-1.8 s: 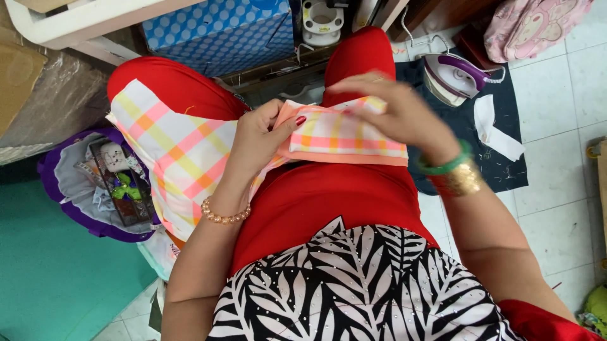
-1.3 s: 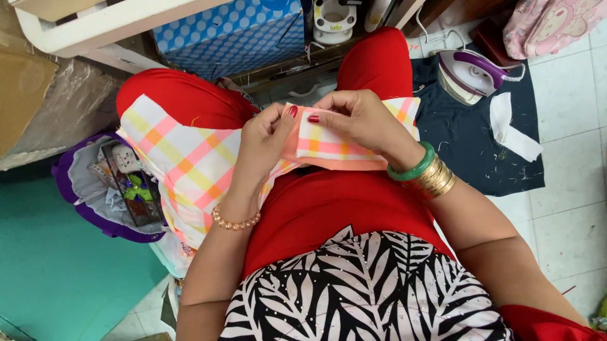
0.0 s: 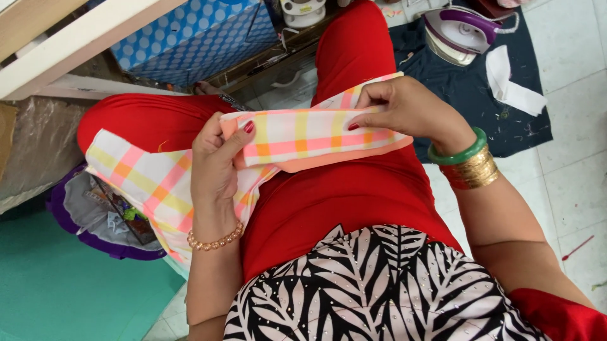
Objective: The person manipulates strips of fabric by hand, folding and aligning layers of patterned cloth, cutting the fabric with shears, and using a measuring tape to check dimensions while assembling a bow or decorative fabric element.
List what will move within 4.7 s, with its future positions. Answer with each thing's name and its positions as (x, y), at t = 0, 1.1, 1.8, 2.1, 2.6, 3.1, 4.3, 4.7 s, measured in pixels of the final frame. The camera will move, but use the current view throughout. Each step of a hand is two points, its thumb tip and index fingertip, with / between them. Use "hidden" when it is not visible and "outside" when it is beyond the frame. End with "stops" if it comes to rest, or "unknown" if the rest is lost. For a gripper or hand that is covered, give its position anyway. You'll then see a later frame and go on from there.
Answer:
plaid fabric strip layered on peach strip: (315, 135) (303, 148) (305, 156) (307, 150) (309, 135) (321, 137) (315, 133) (308, 144)
black shears with pink handles: hidden hidden hidden hidden hidden outside (441, 59) (350, 94)
left hand: (251, 126)/(239, 134) (251, 123)/(255, 148) (272, 141)/(267, 137) (255, 131)/(252, 129) (240, 130)/(238, 119) (243, 131)/(243, 127) (241, 124)/(235, 134) (240, 136)/(239, 142)
right hand: (355, 126)/(358, 118) (267, 131)/(266, 128) (269, 140)/(266, 135) (294, 138)/(284, 122) (334, 120)/(328, 111) outside (433, 106)/(460, 49) (365, 130)/(362, 77)

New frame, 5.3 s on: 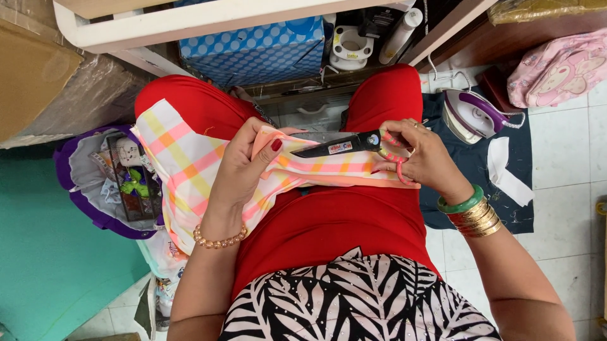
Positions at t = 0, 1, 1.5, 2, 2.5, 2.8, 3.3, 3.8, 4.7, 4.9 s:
left hand: (273, 142)/(273, 142) (268, 141)/(269, 140) (271, 141)/(272, 139) (270, 139)/(268, 139) (288, 138)/(280, 140) (280, 139)/(272, 145) (275, 139)/(269, 141) (275, 137)/(271, 140) (281, 137)/(276, 137) (281, 140)/(277, 137)

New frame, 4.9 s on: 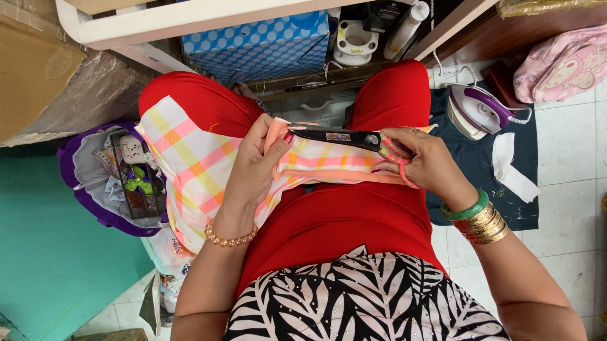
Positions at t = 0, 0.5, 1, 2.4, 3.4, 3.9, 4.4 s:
black shears with pink handles: (367, 140) (366, 143) (366, 140) (378, 143) (374, 142) (374, 142) (397, 125)
right hand: (377, 168)/(381, 128) (376, 173)/(377, 140) (372, 174)/(379, 132) (383, 170)/(392, 133) (378, 169)/(386, 133) (378, 168)/(386, 133) (383, 154)/(394, 126)

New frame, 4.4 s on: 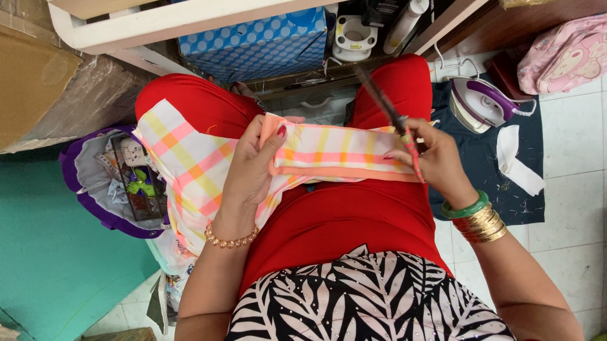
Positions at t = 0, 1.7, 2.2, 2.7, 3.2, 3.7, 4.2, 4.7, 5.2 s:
plaid fabric strip layered on peach strip: (340, 152) (344, 147) (336, 143) (331, 143) (310, 152) (316, 172) (287, 196) (272, 188) (274, 190)
left hand: (286, 127)/(282, 131) (272, 131)/(276, 133) (273, 126)/(277, 130) (275, 126)/(269, 138) (290, 131)/(286, 141) (270, 150)/(277, 153) (219, 185)/(221, 179) (204, 169)/(196, 154) (219, 180)/(214, 162)

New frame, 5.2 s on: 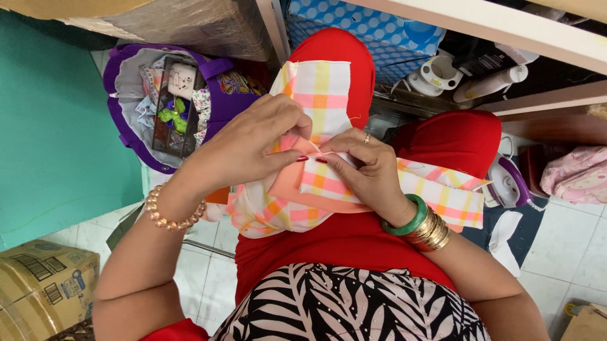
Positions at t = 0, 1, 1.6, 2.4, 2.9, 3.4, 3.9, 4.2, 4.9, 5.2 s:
plaid fabric strip layered on peach strip: (349, 189) (350, 191) (352, 196) (423, 195) (348, 176) (338, 165) (339, 171) (334, 170) (342, 169) (353, 169)
left hand: (298, 157)/(307, 138) (308, 135)/(297, 132) (313, 145)/(293, 109) (310, 164)/(316, 152) (225, 120)/(217, 127) (193, 97)/(186, 106) (208, 107)/(201, 105) (211, 111)/(206, 112) (227, 117)/(225, 111) (249, 119)/(253, 117)
right hand: (320, 156)/(317, 152) (324, 142)/(326, 145) (323, 150)/(323, 146) (341, 166)/(336, 155) (437, 207)/(473, 209) (480, 206)/(469, 193) (503, 195)/(495, 208) (461, 210)/(463, 216) (460, 205)/(457, 211) (466, 206)/(467, 214)

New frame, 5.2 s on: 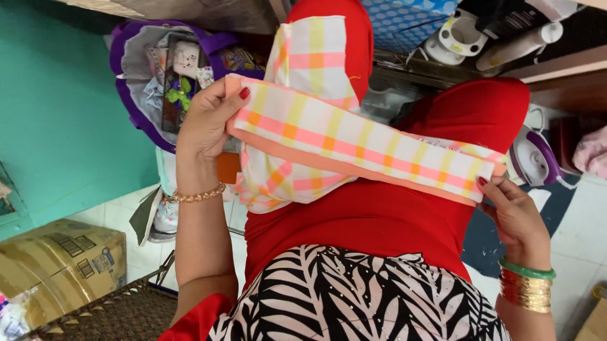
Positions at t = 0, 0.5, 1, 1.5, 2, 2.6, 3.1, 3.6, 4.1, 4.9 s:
plaid fabric strip layered on peach strip: (358, 144) (359, 146) (358, 147) (360, 149) (356, 152) (355, 157) (355, 158) (357, 155) (363, 158) (353, 149)
left hand: (246, 92)/(251, 91) (240, 87)/(251, 91) (235, 84)/(244, 96) (235, 88)/(246, 99) (247, 107)/(247, 95) (234, 106)/(232, 100) (235, 106)/(230, 101) (221, 105)/(215, 98) (182, 107)/(173, 98) (200, 104)/(197, 97)
right hand: (483, 182)/(484, 190) (491, 186)/(489, 186) (493, 189)/(492, 189) (492, 189)/(491, 190) (489, 187)/(483, 186) (485, 188)/(501, 188) (493, 185)/(488, 176) (506, 188)/(510, 191) (563, 206)/(552, 192) (533, 179)/(532, 173)

